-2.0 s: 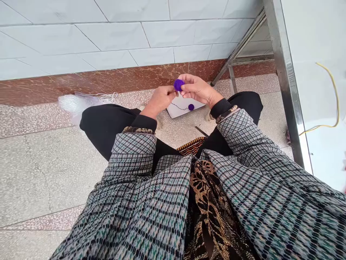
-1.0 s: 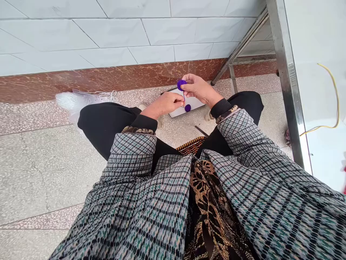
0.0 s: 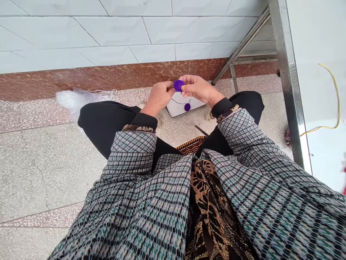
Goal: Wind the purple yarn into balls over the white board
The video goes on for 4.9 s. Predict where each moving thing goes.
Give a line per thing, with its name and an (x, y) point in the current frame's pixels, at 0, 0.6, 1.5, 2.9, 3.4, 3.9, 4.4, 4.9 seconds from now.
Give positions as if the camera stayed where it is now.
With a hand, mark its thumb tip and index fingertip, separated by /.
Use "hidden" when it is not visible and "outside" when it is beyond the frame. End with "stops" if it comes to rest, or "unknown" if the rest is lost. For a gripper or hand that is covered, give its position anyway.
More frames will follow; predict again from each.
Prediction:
larger purple yarn ball: (179, 85) (180, 96) (180, 87) (180, 94) (179, 85) (179, 88) (184, 93) (183, 77)
left hand: (176, 89)/(175, 94) (173, 90)/(175, 93) (177, 94)/(178, 98) (174, 90)/(175, 93) (176, 89)/(175, 94) (179, 95)/(178, 100) (176, 93)/(178, 96) (182, 98)/(182, 102)
right hand: (172, 91)/(179, 84) (177, 102)/(179, 94) (173, 91)/(180, 85) (176, 98)/(178, 92) (173, 88)/(179, 83) (174, 91)/(179, 85) (181, 97)/(182, 90) (178, 76)/(183, 77)

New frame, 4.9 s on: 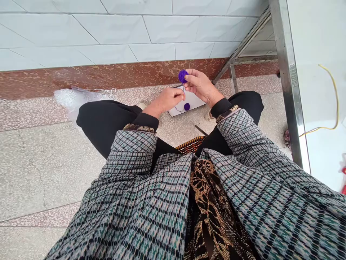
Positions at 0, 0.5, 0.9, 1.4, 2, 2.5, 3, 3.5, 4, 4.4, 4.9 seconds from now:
larger purple yarn ball: (183, 76) (180, 91) (184, 88) (182, 94) (182, 81) (180, 83) (180, 93) (184, 84) (180, 90) (182, 82) (179, 93)
left hand: (182, 97)/(181, 102) (175, 89)/(174, 93) (181, 98)/(179, 102) (174, 90)/(174, 94) (181, 97)/(182, 100) (177, 92)/(177, 96) (171, 87)/(174, 90) (181, 101)/(181, 105) (175, 89)/(174, 93) (181, 99)/(180, 104) (173, 88)/(174, 92)
right hand: (178, 75)/(183, 76) (176, 97)/(179, 88) (179, 91)/(184, 84) (178, 97)/(178, 92) (179, 83)/(182, 80) (176, 86)/(179, 82) (176, 99)/(179, 91) (181, 88)/(185, 81) (175, 93)/(178, 88) (181, 84)/(183, 80) (176, 98)/(180, 90)

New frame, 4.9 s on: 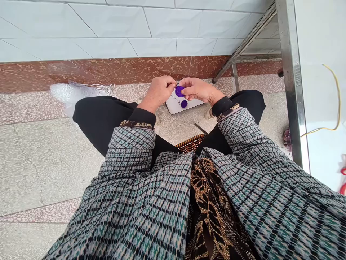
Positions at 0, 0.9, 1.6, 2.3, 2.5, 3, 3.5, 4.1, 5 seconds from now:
larger purple yarn ball: (180, 91) (179, 89) (180, 93) (180, 92) (182, 79) (180, 94) (184, 81) (183, 91) (183, 88)
left hand: (173, 86)/(174, 90) (174, 85)/(176, 90) (173, 84)/(175, 88) (174, 87)/(177, 92) (180, 94)/(179, 98) (176, 83)/(175, 91) (179, 95)/(179, 99) (179, 94)/(179, 99) (177, 88)/(178, 92)
right hand: (176, 95)/(180, 88) (175, 94)/(177, 87) (174, 98)/(178, 91) (174, 96)/(178, 88) (177, 80)/(182, 75) (177, 98)/(179, 91) (178, 82)/(184, 78) (179, 95)/(182, 89) (182, 92)/(184, 88)

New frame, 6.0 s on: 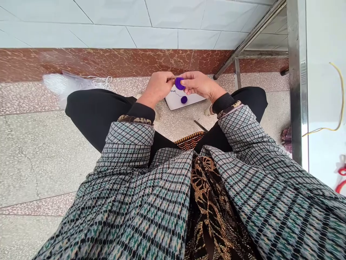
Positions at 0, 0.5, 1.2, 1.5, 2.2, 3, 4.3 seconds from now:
larger purple yarn ball: (180, 83) (186, 78) (182, 76) (184, 85) (186, 82) (186, 86) (186, 86)
left hand: (176, 81)/(176, 86) (182, 94)/(181, 99) (182, 97)/(180, 101) (179, 83)/(179, 89) (181, 92)/(181, 97) (180, 84)/(181, 89) (182, 89)/(180, 94)
right hand: (175, 83)/(178, 82) (183, 81)/(187, 76) (179, 77)/(181, 74) (180, 87)/(182, 83) (184, 86)/(185, 79) (183, 89)/(184, 83) (181, 88)/(183, 82)

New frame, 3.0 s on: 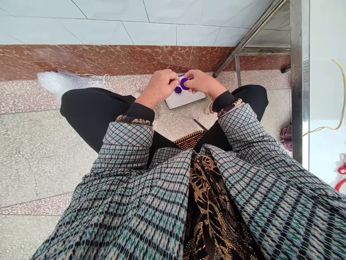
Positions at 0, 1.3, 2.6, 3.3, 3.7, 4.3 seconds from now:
larger purple yarn ball: (185, 84) (185, 84) (181, 86) (185, 72) (183, 89) (188, 74)
left hand: (179, 82)/(180, 88) (181, 87)/(179, 92) (179, 64)/(178, 78) (181, 89)/(181, 95) (173, 80)/(177, 84) (182, 91)/(183, 95)
right hand: (183, 87)/(183, 81) (180, 86)/(182, 80) (170, 84)/(181, 83) (178, 72)/(185, 72) (178, 94)/(181, 88) (183, 75)/(187, 72)

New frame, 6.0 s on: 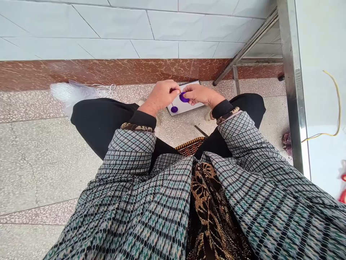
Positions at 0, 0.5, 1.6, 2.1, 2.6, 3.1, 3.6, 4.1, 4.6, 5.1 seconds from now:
larger purple yarn ball: (184, 97) (183, 80) (175, 68) (178, 86) (179, 66) (178, 64) (176, 86) (183, 64) (179, 67) (180, 81)
left hand: (177, 92)/(179, 96) (176, 82)/(177, 87) (174, 75)/(173, 80) (170, 79)/(172, 83) (178, 86)/(178, 91) (172, 75)/(174, 80) (169, 73)/(170, 77) (177, 89)/(177, 92) (176, 80)/(177, 84) (172, 75)/(172, 79)
right hand: (180, 100)/(183, 95) (171, 79)/(180, 77) (169, 70)/(176, 64) (175, 93)/(176, 86) (171, 71)/(180, 64) (175, 67)/(177, 58) (175, 92)/(175, 84) (180, 68)/(183, 61) (174, 72)/(179, 64) (175, 88)/(177, 79)

